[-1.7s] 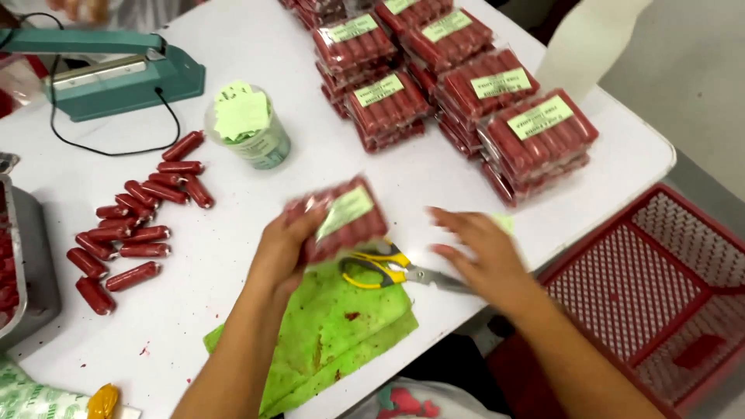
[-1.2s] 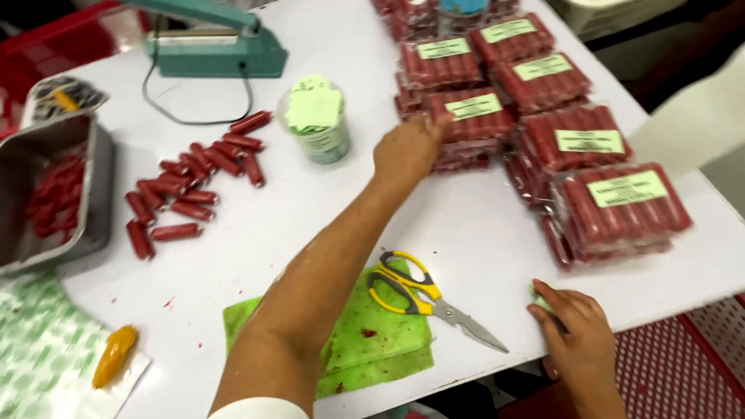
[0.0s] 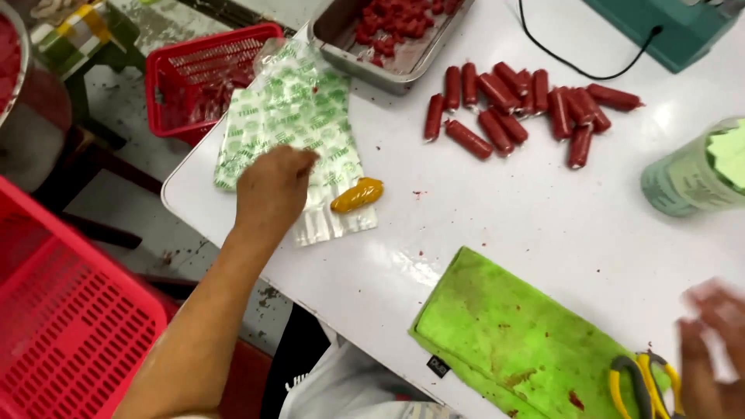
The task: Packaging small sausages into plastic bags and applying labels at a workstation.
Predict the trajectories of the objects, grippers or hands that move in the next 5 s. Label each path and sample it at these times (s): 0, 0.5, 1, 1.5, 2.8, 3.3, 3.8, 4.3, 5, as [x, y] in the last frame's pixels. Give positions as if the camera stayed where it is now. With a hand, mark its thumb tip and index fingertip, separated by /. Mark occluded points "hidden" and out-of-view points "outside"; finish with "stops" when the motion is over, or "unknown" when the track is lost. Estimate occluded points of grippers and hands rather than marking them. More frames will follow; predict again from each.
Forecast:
clear plastic bag: [338, 215] [348, 230] [569, 360] [554, 288] [582, 309] [586, 313] [582, 304] [593, 303] [584, 295]
bunch of small red sausages: [483, 132] [483, 132] [483, 132] [483, 132] [503, 134] [477, 177] [484, 224] [495, 215] [469, 90]
left hand: [304, 173]/[322, 166] [337, 239]/[344, 240] [493, 366]/[496, 357] [526, 303]/[503, 324] [531, 158]/[507, 140] [486, 208]/[505, 180] [529, 159]/[537, 151] [507, 257]/[532, 235] [498, 113]/[502, 89]

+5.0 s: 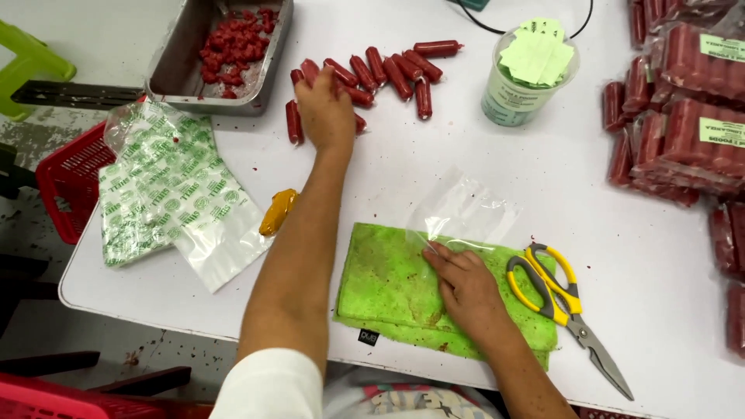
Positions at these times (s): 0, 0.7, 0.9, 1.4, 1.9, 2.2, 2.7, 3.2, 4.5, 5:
clear plastic bag: [463, 216] [469, 242] [469, 254] [480, 266] [479, 239] [468, 246] [444, 273] [419, 269] [407, 275] [424, 269]
bunch of small red sausages: [319, 84] [390, 321] [409, 319] [418, 274] [422, 273] [409, 260] [443, 266] [429, 258] [418, 263] [434, 257]
left hand: [340, 95]/[335, 73] [395, 348]/[405, 292] [411, 349]/[419, 296] [436, 312]/[418, 264] [450, 299]/[433, 252] [420, 286]/[408, 250] [412, 329]/[422, 256] [430, 293]/[432, 269] [384, 308]/[379, 291] [395, 286]/[393, 284]
right hand: [442, 277]/[424, 250] [433, 294]/[413, 260] [433, 323]/[426, 280] [427, 324]/[407, 285] [452, 297]/[433, 262] [423, 301]/[406, 260] [399, 321]/[386, 296] [446, 252]/[449, 238] [443, 263]/[441, 239] [467, 212]/[445, 191]

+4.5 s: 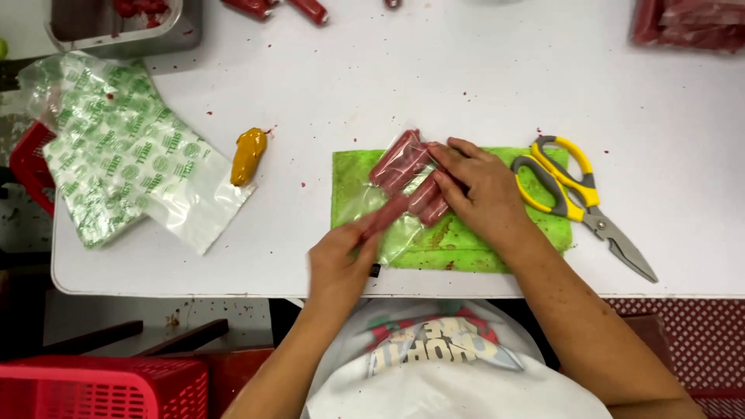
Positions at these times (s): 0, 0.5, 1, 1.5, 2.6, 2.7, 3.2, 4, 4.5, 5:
clear plastic bag: [398, 196] [414, 186] [412, 174] [420, 190] [410, 213] [410, 213] [410, 213] [412, 219] [424, 208] [426, 212]
bunch of small red sausages: [410, 180] [426, 171] [428, 148] [423, 168] [433, 205] [433, 205] [433, 205] [436, 209] [440, 200] [451, 213]
pale green paper label: hidden hidden hidden hidden hidden outside outside [312, 232] [425, 208] [444, 211]
left hand: [379, 236]/[371, 218] [388, 211]/[386, 209] [369, 200]/[346, 178] [386, 251]/[380, 254] [321, 243]/[304, 221] [320, 241]/[312, 222] [316, 246]/[310, 228] [308, 235]/[305, 237] [425, 213]/[412, 211] [385, 266]/[383, 252]
right hand: [437, 175]/[431, 148] [452, 104]/[425, 86] [396, 226]/[383, 161] [390, 203]/[385, 183] outside outside outside [448, 253]/[460, 158] [428, 254]/[427, 170] [380, 180]/[371, 171]

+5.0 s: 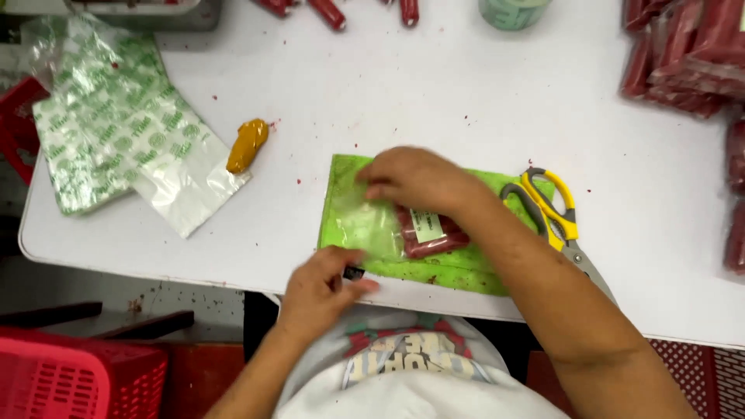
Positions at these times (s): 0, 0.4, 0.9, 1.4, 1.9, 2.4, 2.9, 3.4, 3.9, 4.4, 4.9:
clear plastic bag: [410, 223] [381, 238] [411, 215] [411, 227] [678, 73] outside stops
bunch of small red sausages: [433, 227] [392, 236] [415, 232] [411, 227] [676, 74] outside stops
pale green paper label: [426, 223] hidden hidden hidden [655, 77] hidden hidden hidden outside stops
clear plastic bag: hidden hidden hidden hidden hidden hidden [170, 194] [178, 193] [437, 200] [456, 161] [457, 169]
bunch of small red sausages: outside outside outside outside outside outside outside outside outside outside [344, 70]
left hand: [364, 268]/[364, 256] [359, 321]/[325, 221] [390, 229]/[349, 184] [401, 249]/[408, 208] [386, 209]/[381, 160] [389, 209]/[393, 183] [251, 219]/[252, 212] [213, 216]/[213, 219] [407, 230]/[406, 234] outside [362, 64]/[356, 51]
right hand: [371, 187]/[363, 177] [434, 204]/[423, 201] [453, 210]/[470, 159] [416, 237]/[460, 160] [732, 45]/outside outside [571, 204]/[577, 172] [381, 297]/[373, 258] [466, 191]/[542, 107] [417, 233]/[417, 188] [423, 244]/[421, 224]

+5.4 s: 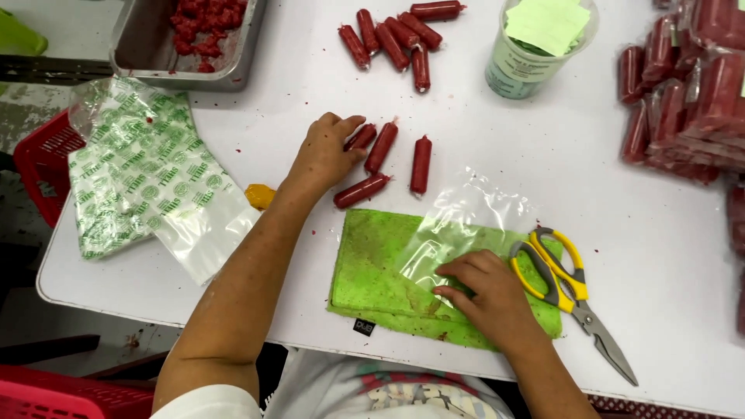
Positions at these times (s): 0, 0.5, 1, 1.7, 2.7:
bunch of small red sausages: [375, 154] [385, 137] [392, 154] [357, 163] [368, 169]
left hand: [365, 148]/[361, 118] [394, 141]/[399, 107] [427, 160]/[410, 150] [364, 172]/[364, 139] [351, 187]/[373, 156]
right hand: [436, 291]/[438, 272] [437, 284]/[441, 278] [449, 276]/[451, 277] [442, 278]/[427, 269] [450, 279]/[435, 268]

